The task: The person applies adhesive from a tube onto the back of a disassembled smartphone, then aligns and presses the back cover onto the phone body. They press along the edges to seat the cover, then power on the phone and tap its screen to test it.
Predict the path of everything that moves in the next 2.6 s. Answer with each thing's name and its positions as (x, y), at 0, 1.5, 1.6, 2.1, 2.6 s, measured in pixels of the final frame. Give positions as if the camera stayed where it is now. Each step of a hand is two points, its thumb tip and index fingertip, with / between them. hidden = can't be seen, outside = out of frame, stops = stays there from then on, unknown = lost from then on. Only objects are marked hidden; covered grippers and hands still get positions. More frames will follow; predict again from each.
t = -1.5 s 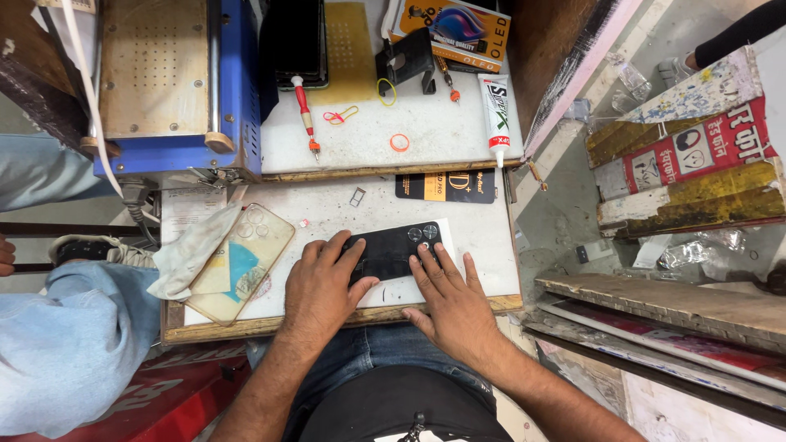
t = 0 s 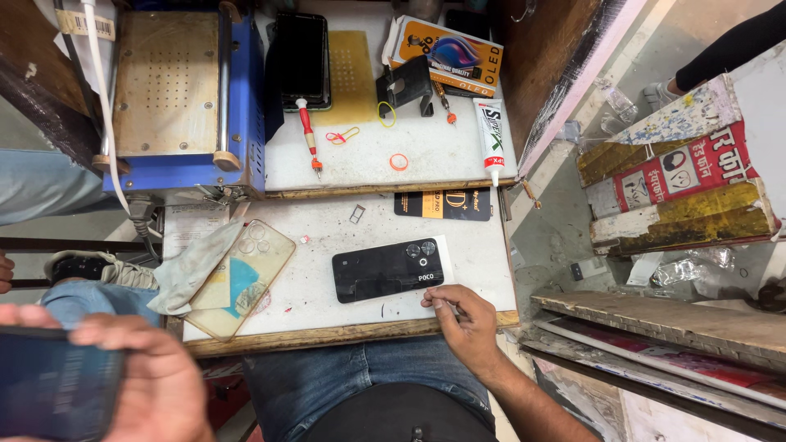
smartphone with dark case and yellow wallpaper: (52, 383) (590, 228) (587, 228) (571, 223) (562, 222)
left hand: (31, 429)/(84, 330) (387, 270)/(380, 251) stops
right hand: (436, 300)/(429, 293) (580, 270)/(588, 218) (605, 258)/(578, 218) (599, 239)/(555, 211) (589, 235)/(547, 209)

